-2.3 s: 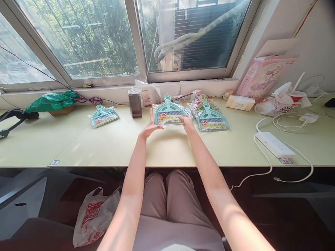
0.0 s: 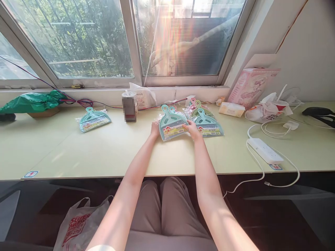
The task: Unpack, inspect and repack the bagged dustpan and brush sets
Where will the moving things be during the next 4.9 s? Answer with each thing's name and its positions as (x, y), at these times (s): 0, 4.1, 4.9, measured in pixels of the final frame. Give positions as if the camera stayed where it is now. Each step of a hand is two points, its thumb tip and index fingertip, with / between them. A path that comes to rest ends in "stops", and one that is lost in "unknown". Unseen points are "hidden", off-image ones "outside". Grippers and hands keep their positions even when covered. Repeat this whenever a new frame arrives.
teal dustpan and brush set: (94, 120) (95, 141) (141, 121)
clear plastic bag: (94, 121) (95, 141) (141, 122)
yellow label card: (95, 125) (98, 146) (145, 130)
left hand: (164, 124)/(165, 125) (85, 142)/(72, 147) (135, 126)/(133, 122)
right hand: (182, 124)/(184, 121) (164, 130)/(157, 130) (147, 137)/(147, 139)

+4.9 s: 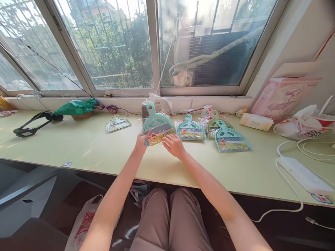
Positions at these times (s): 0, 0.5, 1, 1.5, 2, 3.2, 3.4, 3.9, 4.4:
teal dustpan and brush set: (158, 127) (162, 132) (161, 138) (162, 126) (159, 125) (170, 134) stops
clear plastic bag: (158, 128) (161, 132) (138, 136) (113, 140) stops
yellow label card: (160, 136) (166, 140) (168, 141) (172, 144) (170, 150) (170, 155) stops
right hand: (162, 142)/(161, 144) (168, 136)/(172, 134) (169, 139)/(172, 136) (171, 140)/(173, 138) (169, 144)/(167, 137) (172, 132)/(176, 134) (173, 131)/(173, 133) (173, 131)/(173, 128) (175, 128)/(175, 126)

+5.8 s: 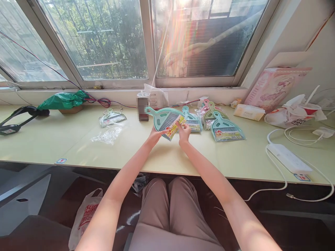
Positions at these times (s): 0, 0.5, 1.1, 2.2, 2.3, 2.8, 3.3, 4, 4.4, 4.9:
teal dustpan and brush set: (165, 121) (164, 121) (167, 121) (152, 135) (155, 135) (153, 136) (154, 130) (166, 117) (172, 116) (161, 118)
clear plastic bag: (108, 135) (108, 135) (108, 135) (117, 137) (122, 136) (122, 135) (135, 122) (167, 114) (174, 113) (162, 114)
yellow label card: (175, 127) (177, 121) (173, 127) (157, 136) (160, 136) (158, 137) (158, 133) (170, 125) (174, 123) (168, 126)
left hand: (168, 130)/(165, 121) (162, 123)/(161, 119) (170, 132)/(165, 118) (132, 141)/(133, 139) (131, 140)/(133, 141) (128, 139)/(131, 139) (138, 128)/(140, 126) (160, 122)/(158, 119) (160, 122)/(165, 124) (159, 114)/(169, 113)
right hand: (175, 120)/(180, 127) (180, 117)/(180, 121) (174, 122)/(180, 122) (160, 136)/(162, 132) (161, 136)/(163, 132) (159, 136)/(162, 133) (159, 133)/(161, 130) (170, 125)/(174, 124) (175, 125)/(178, 122) (166, 125)/(170, 122)

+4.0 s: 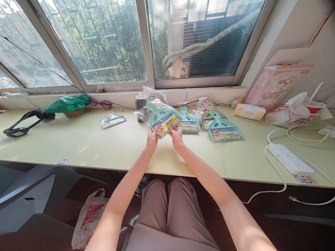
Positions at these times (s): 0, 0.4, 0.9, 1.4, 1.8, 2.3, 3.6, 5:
teal dustpan and brush set: (163, 118) (170, 116) (158, 119) (173, 114) (173, 116) (174, 115) (157, 126) (147, 140)
clear plastic bag: (162, 115) (169, 114) (157, 115) (171, 112) (172, 114) (173, 114) (157, 126) (147, 141)
yellow label card: (167, 125) (171, 124) (165, 127) (176, 122) (176, 122) (175, 121) (159, 126) (147, 147)
left hand: (157, 123)/(155, 120) (157, 123)/(163, 125) (157, 115)/(167, 114) (170, 123)/(158, 115) (171, 125)/(154, 117) (167, 122)/(158, 118) (150, 129)/(147, 125) (139, 144)/(132, 137)
right hand: (167, 126)/(171, 125) (172, 125)/(175, 123) (163, 126)/(167, 123) (175, 123)/(178, 118) (177, 123)/(178, 122) (177, 123)/(180, 121) (169, 132)/(166, 125) (155, 143)/(162, 126)

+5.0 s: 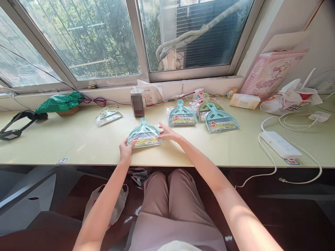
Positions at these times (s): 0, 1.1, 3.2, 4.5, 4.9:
teal dustpan and brush set: (144, 135) (182, 118) stops
clear plastic bag: (144, 136) (182, 119) stops
yellow label card: (145, 142) (183, 128) stops
lime green dustpan: (108, 116) (108, 116) (123, 139) (132, 130) (139, 126)
lime green hand brush: (109, 117) (109, 117) (124, 141) (136, 132) (143, 129)
clear plastic bag: (108, 117) (108, 117) (120, 141) (130, 132) (98, 136)
left hand: (137, 139)/(129, 133) (170, 120)/(173, 118) unknown
right hand: (153, 137)/(158, 120) (194, 123)/(195, 121) (136, 147)/(126, 146) (140, 132)/(144, 131) (146, 130)/(150, 128)

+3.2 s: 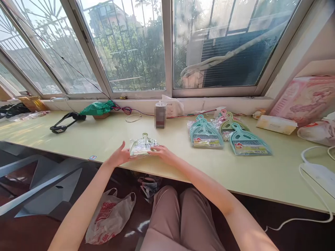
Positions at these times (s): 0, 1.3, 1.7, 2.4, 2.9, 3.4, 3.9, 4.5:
lime green dustpan: (144, 145) (153, 138) (160, 135) (159, 130) (159, 135) (149, 150) (149, 149) (146, 141)
lime green hand brush: (144, 147) (156, 141) (163, 139) (162, 134) (161, 143) (179, 153) (179, 151) (165, 143)
clear plastic bag: (143, 146) (153, 140) (125, 139) (122, 140) stops
right hand: (156, 155)/(147, 153) (162, 141)/(166, 141) (167, 140)/(171, 138) (162, 131)/(162, 131) (160, 136)/(162, 137) (177, 144)/(179, 146) (181, 144)/(179, 140) (168, 135)/(168, 134)

